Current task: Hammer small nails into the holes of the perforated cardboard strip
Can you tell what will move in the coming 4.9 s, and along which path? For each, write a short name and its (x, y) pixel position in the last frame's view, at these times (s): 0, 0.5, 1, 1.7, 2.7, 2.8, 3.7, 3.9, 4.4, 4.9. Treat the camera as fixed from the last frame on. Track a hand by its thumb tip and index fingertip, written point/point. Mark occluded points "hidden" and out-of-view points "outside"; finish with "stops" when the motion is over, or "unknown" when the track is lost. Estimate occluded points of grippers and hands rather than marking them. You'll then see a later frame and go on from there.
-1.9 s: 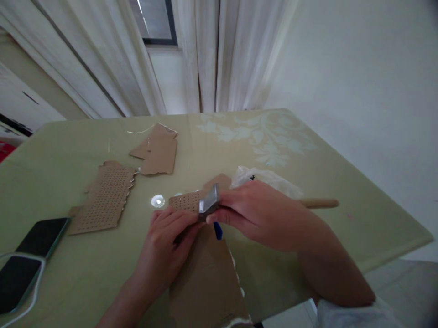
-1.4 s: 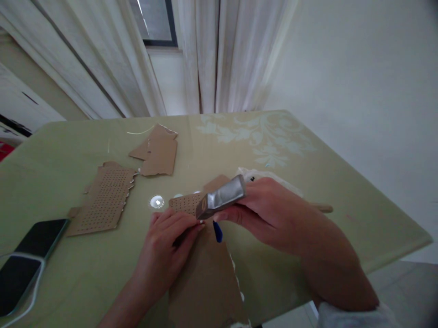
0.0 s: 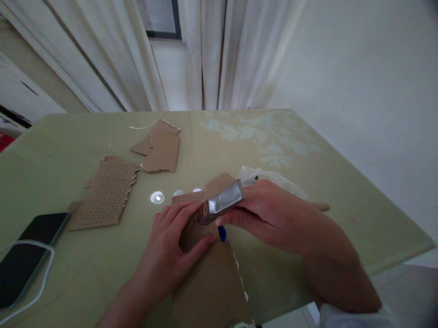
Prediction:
hammer with wooden handle: (220, 202) (205, 212) (196, 223) (186, 220) (186, 221) (186, 220) (198, 221) (205, 214) (204, 215) (201, 201)
long perforated cardboard strip: (207, 261) (205, 260) (208, 261) (211, 260) (211, 260) (211, 259) (214, 258) (213, 258) (212, 259) (216, 255)
left hand: (208, 232)/(204, 206) (200, 237)/(192, 199) (202, 238)/(195, 197) (203, 234)/(205, 203) (200, 229)/(205, 203) (201, 229)/(205, 202) (205, 233)/(207, 203) (206, 231)/(207, 202) (206, 233)/(206, 204) (202, 221)/(204, 203)
right hand: (211, 216)/(210, 222) (205, 222)/(211, 226) (194, 227)/(198, 227) (186, 228)/(191, 225) (184, 229)/(193, 225) (185, 228)/(193, 225) (199, 229)/(208, 231) (205, 224)/(214, 229) (205, 222)/(211, 226) (199, 209)/(201, 213)

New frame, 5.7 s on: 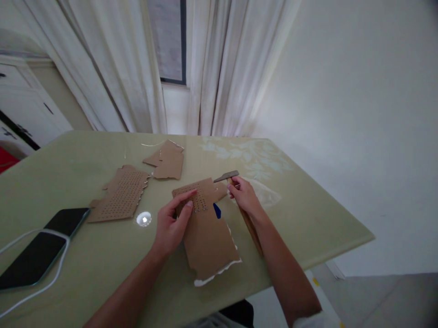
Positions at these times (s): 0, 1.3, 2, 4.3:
hammer with wooden handle: (227, 177) hidden (207, 189) (207, 189)
long perforated cardboard strip: (206, 229) (222, 211) (225, 211) (230, 215)
left hand: (191, 200)/(194, 193) (202, 200)/(216, 168) (206, 190)/(205, 194) unknown
right hand: (224, 183)/(225, 178) (226, 192)/(220, 189) (226, 190)/(222, 193) (227, 190)/(224, 193)

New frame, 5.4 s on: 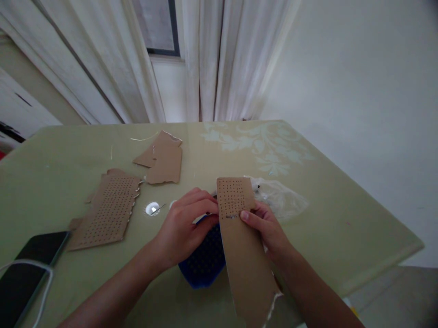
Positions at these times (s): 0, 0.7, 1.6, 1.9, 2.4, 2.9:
small metal nail: (223, 218) (231, 227) (158, 204) stops
left hand: (218, 210)/(222, 220) (224, 217)/(228, 223) (161, 197)/(162, 199) (217, 209)/(220, 210) (220, 211)/(221, 219) (227, 216)/(231, 221)

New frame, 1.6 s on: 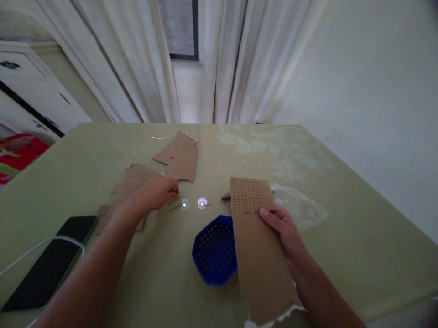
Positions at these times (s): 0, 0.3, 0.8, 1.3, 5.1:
small metal nail: hidden hidden (248, 219) (247, 215) (172, 198)
left hand: (177, 193)/(178, 196) (234, 210)/(236, 212) (237, 213)/(237, 221) (245, 218)/(248, 224) unknown
right hand: (258, 210)/(251, 208) (262, 218)/(254, 213) (260, 217)/(252, 212) (256, 216)/(253, 214) (260, 217)/(253, 210)

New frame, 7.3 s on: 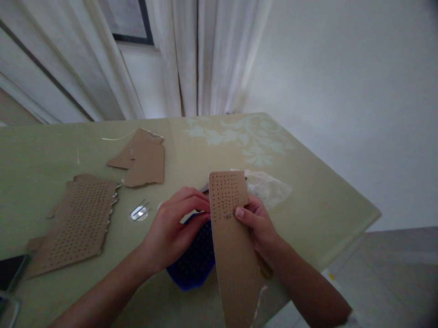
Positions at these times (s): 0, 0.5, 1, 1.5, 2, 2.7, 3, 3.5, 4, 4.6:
long perforated cardboard strip: (235, 244) (229, 238) (231, 250) (238, 246) (236, 243) (229, 241) (229, 238) (231, 240) (227, 247) (229, 250)
small metal nail: (227, 217) (220, 205) (226, 219) (233, 234) (237, 227) (126, 194) (136, 202) (134, 205) stops
left hand: (209, 210)/(213, 217) (194, 196)/(203, 176) (215, 226)/(226, 228) (224, 239)/(232, 249) (224, 241)/(232, 251) (129, 184)/(130, 188) (137, 198)/(139, 200) (135, 196)/(135, 199) (206, 213)/(221, 214) (206, 215)/(223, 205)
right hand: (235, 211)/(228, 205) (231, 203)/(227, 199) (229, 217)/(229, 210) (236, 230)/(235, 224) (236, 228)/(231, 222) (228, 211)/(228, 208) (228, 207)/(230, 206) (231, 208)/(229, 206) (235, 215)/(227, 207) (236, 218)/(227, 210)

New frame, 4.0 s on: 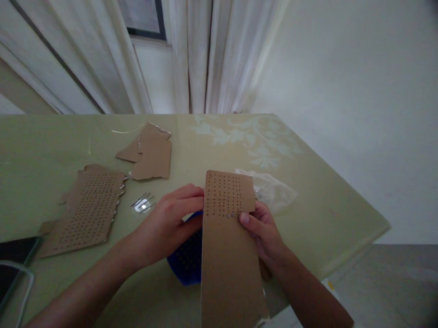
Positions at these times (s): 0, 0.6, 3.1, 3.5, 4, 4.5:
long perforated cardboard strip: (230, 247) (232, 250) (225, 246) (223, 250) (223, 253) (224, 249)
small metal nail: (231, 216) (235, 221) (136, 193) (137, 199) (137, 199) hidden
left hand: (211, 211)/(225, 213) (210, 214)/(228, 205) (164, 181)/(164, 181) (213, 216)/(227, 213) (222, 223)/(236, 219) (202, 195)/(210, 179)
right hand: (240, 215)/(232, 207) (240, 219)/(231, 209) (235, 216)/(233, 212) (237, 224)/(231, 216) (232, 225)/(227, 218) (235, 217)/(230, 211)

